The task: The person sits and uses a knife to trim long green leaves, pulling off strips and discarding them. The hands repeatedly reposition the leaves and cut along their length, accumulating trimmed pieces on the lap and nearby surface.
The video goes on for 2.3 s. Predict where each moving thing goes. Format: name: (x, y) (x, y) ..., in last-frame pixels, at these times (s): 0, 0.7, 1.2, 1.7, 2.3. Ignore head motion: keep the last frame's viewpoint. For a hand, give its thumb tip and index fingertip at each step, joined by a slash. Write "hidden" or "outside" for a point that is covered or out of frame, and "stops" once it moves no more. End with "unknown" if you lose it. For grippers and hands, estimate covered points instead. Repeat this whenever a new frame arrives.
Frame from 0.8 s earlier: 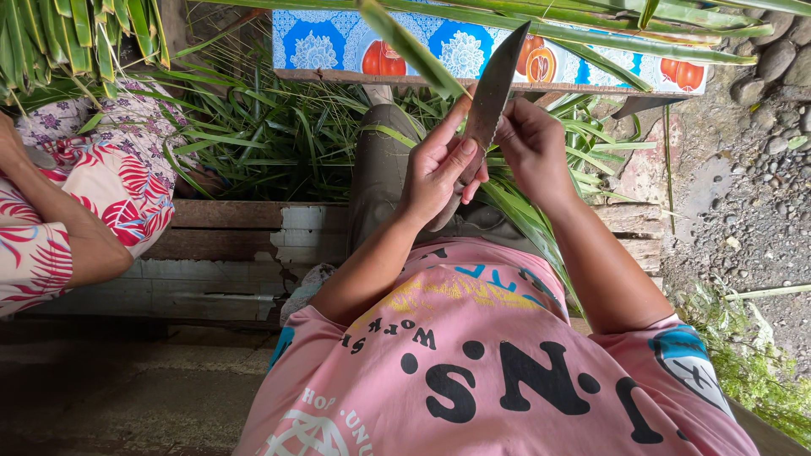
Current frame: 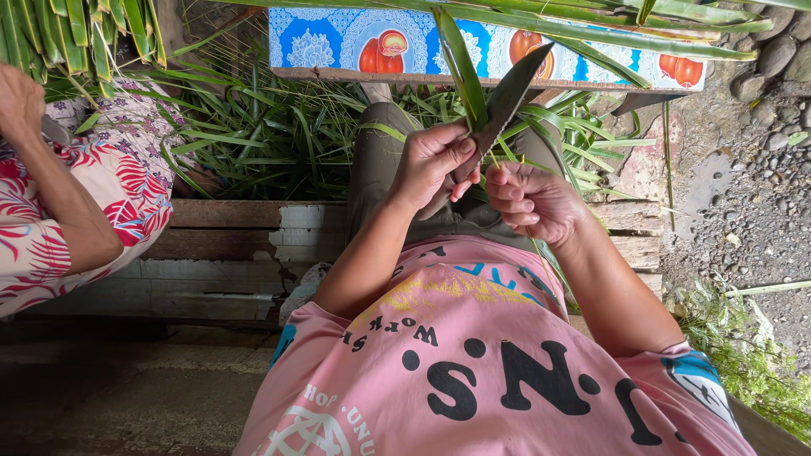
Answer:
large knife: (499, 109) (497, 99) (482, 96) (458, 86) (504, 116)
long green palm leaf with thin midrib: (474, 104) (485, 123) (495, 146) (440, 126) (510, 136)
left hand: (468, 143)/(478, 115) (474, 130)/(486, 123) (468, 118)/(468, 80) (446, 109)/(453, 90) (490, 144)/(495, 105)
right hand: (506, 173)/(503, 181) (502, 158)/(500, 175) (518, 177)/(515, 192) (539, 171)/(535, 181) (515, 145)/(511, 156)

